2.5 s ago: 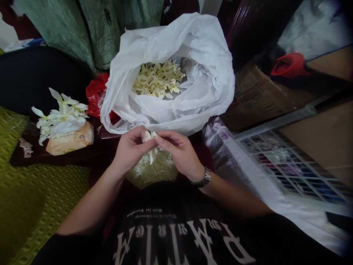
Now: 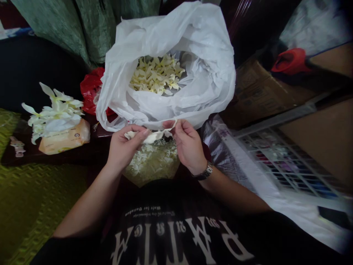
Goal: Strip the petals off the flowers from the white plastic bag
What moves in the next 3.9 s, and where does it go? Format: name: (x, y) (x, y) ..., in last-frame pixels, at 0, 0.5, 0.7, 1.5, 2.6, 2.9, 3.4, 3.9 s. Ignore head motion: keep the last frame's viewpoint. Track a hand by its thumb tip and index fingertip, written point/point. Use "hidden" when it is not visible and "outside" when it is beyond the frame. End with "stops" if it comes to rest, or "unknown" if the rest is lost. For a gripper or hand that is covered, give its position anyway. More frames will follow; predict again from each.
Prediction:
white flower: (151, 137) (145, 139) (151, 142) (155, 142) (160, 138) (162, 131) (154, 136) hidden
left hand: (149, 132)/(147, 134) (149, 133)/(145, 132) (158, 137)/(155, 134) (163, 141)/(152, 145) (155, 134)/(157, 132) (150, 128)/(149, 130) (156, 137)/(154, 128) (165, 93)/(165, 89)
right hand: (175, 122)/(173, 130) (169, 136)/(168, 130) (159, 138)/(159, 135) (164, 131)/(162, 135) (163, 131)/(164, 131) (179, 122)/(176, 121) (185, 133)/(183, 132) (177, 145)/(173, 136)

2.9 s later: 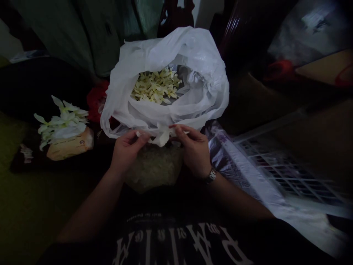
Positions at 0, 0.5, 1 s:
white flower: (161, 137) (154, 142) hidden
left hand: (150, 135)/(149, 137) (155, 143)/(153, 134) (164, 102)/(164, 99)
right hand: (176, 129)/(174, 128) (183, 139)/(181, 138) (176, 150)/(172, 142)

